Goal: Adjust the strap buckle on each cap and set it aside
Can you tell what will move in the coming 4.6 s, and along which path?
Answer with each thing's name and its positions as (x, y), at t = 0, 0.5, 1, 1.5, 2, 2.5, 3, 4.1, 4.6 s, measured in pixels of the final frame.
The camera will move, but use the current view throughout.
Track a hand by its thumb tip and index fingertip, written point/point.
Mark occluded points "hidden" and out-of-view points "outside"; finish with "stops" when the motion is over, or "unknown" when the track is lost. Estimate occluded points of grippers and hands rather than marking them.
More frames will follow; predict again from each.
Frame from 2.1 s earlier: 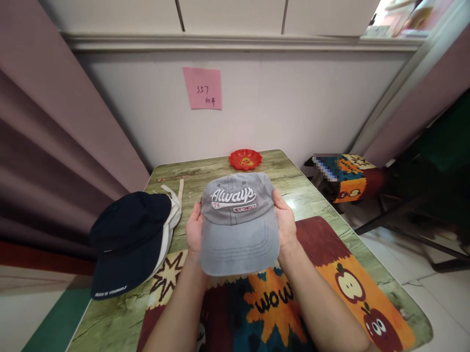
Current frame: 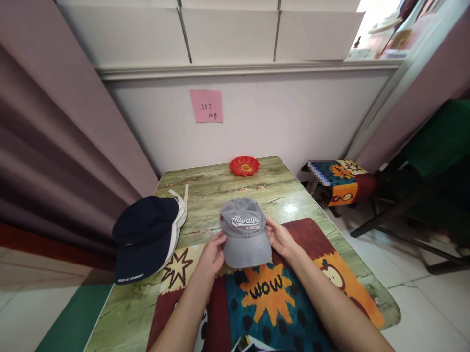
gray Always baseball cap: (245, 231) (257, 207) (285, 169) (293, 198) (293, 199) (293, 199) (293, 203) stops
navy baseball cap: (145, 235) (145, 235) (145, 235) (145, 235) (145, 235) (145, 235) (145, 235) (149, 236) (133, 237)
left hand: (229, 237)/(226, 229) (232, 236)/(234, 235) (240, 246)/(241, 244) (241, 247)/(242, 244) (241, 249)/(242, 246) (241, 251)/(242, 247) (238, 254)/(240, 252) (137, 212)/(137, 211) (118, 202)/(118, 203)
right hand: (266, 219)/(263, 221) (271, 209)/(272, 205) (301, 181)/(300, 179) (310, 215)/(312, 211) (311, 216)/(314, 214) (320, 217)/(318, 215) (262, 217)/(257, 217) (249, 227)/(247, 227) (248, 226)/(247, 227)

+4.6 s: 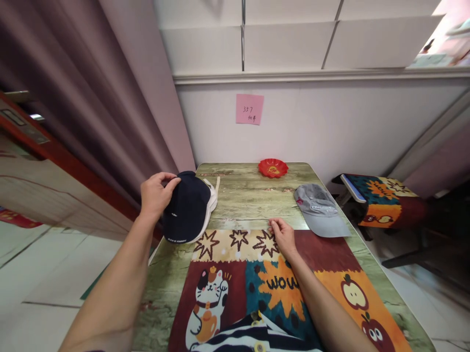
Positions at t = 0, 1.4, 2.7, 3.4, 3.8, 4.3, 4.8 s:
navy baseball cap: (186, 206) (261, 220) (260, 241) (257, 238) (260, 238) (264, 239) (264, 239)
left hand: (179, 178)/(178, 179) (238, 211)/(250, 209) (252, 232)/(250, 227) (242, 265)/(247, 263) (252, 230)/(247, 225) (251, 228)/(249, 226) (257, 238)/(260, 228)
right hand: (273, 221)/(270, 222) (293, 208)/(273, 205) (282, 227)/(279, 226) (254, 254)/(262, 259) (267, 246)/(278, 255) (291, 220)/(283, 220) (257, 242)/(255, 239)

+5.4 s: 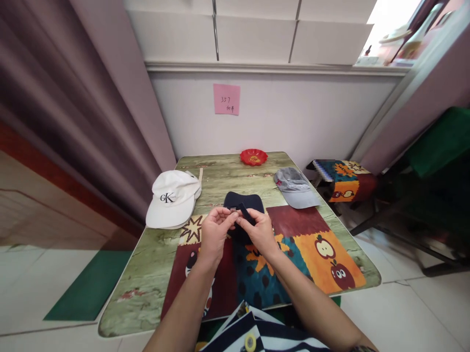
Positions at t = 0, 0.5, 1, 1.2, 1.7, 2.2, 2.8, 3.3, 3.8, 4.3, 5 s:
left hand: (238, 214)/(230, 214) (231, 210)/(227, 211) (232, 215)/(229, 216) (236, 218)/(231, 214) (240, 220)/(235, 219) (235, 217)/(231, 218) (240, 218)/(236, 218) (240, 220)/(238, 220) (241, 220)/(239, 220) (238, 220)/(235, 220) (236, 220)/(234, 220)
right hand: (237, 217)/(234, 215) (250, 207)/(244, 208) (245, 216)/(242, 222) (244, 216)/(241, 221) (245, 219)/(241, 224) (247, 218)/(245, 222) (247, 220)/(244, 224) (248, 218)/(246, 216) (247, 219)/(245, 220) (251, 222)/(247, 223) (253, 223)/(249, 225)

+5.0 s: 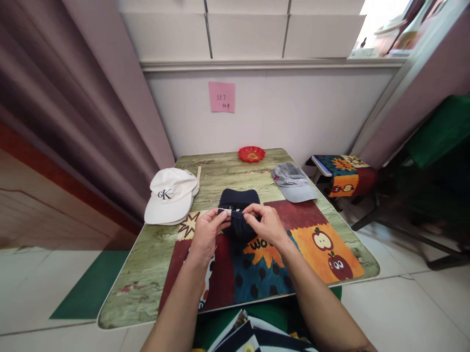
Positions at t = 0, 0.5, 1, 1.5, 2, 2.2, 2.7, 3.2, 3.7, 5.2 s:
left hand: (229, 212)/(228, 213) (232, 212)/(231, 212) (235, 216)/(232, 213) (234, 213)/(233, 211) (236, 214)/(234, 213) (231, 214)/(229, 214) (228, 216)/(229, 217) (227, 215)/(227, 217) (228, 215)/(226, 218) (202, 200)/(224, 192)
right hand: (247, 215)/(243, 217) (245, 214)/(242, 218) (243, 213)/(241, 217) (241, 215)/(240, 214) (250, 217)/(245, 215) (253, 215)/(249, 220) (252, 214)/(253, 222) (254, 214)/(255, 221) (255, 212)/(255, 220) (259, 195)/(250, 192)

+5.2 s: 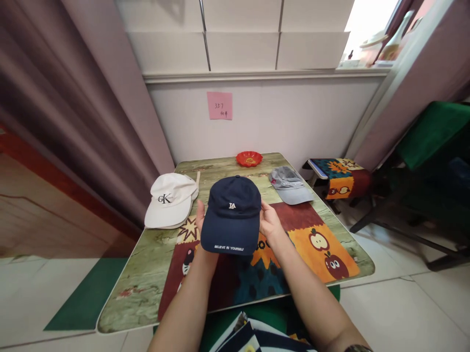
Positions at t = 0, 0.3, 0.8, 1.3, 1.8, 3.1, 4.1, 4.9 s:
navy baseball cap: (233, 213) (239, 214) (239, 226) (243, 224) (247, 222) (225, 208) (288, 179) (289, 180)
left hand: (201, 204)/(221, 195) (214, 207)/(225, 199) (203, 209)/(226, 193) (213, 207)/(229, 196) (216, 205)/(237, 198) (198, 202)/(208, 190) (237, 211)/(249, 209) (238, 212)/(249, 210)
right hand: (256, 198)/(247, 195) (270, 200)/(252, 193) (267, 204)/(247, 199) unknown

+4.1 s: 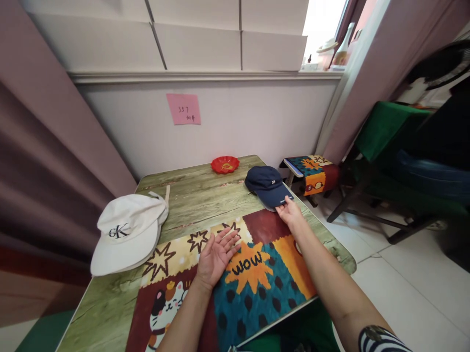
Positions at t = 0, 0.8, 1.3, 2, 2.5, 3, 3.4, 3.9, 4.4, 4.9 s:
white CK baseball cap: (127, 233) (127, 233) (127, 233) (127, 233) (127, 233) (126, 234) (121, 234) (158, 199) (206, 210) (206, 218)
left hand: (216, 233)/(230, 228) (217, 235)/(229, 230) (218, 234)/(229, 230) (218, 236)/(229, 230) (197, 233)/(203, 229) (110, 223)/(105, 220) (101, 220)/(104, 220) (134, 184)/(136, 185) (161, 206)/(194, 206) (166, 204)/(189, 191)
right hand: (286, 196)/(285, 193) (285, 198)/(288, 204) (285, 201)/(287, 206) (283, 195)/(284, 199) (287, 201)/(288, 204) (279, 202)/(280, 206) (270, 201)/(271, 205) (199, 189)/(187, 196) (227, 179)/(201, 182) (227, 187)/(204, 189)

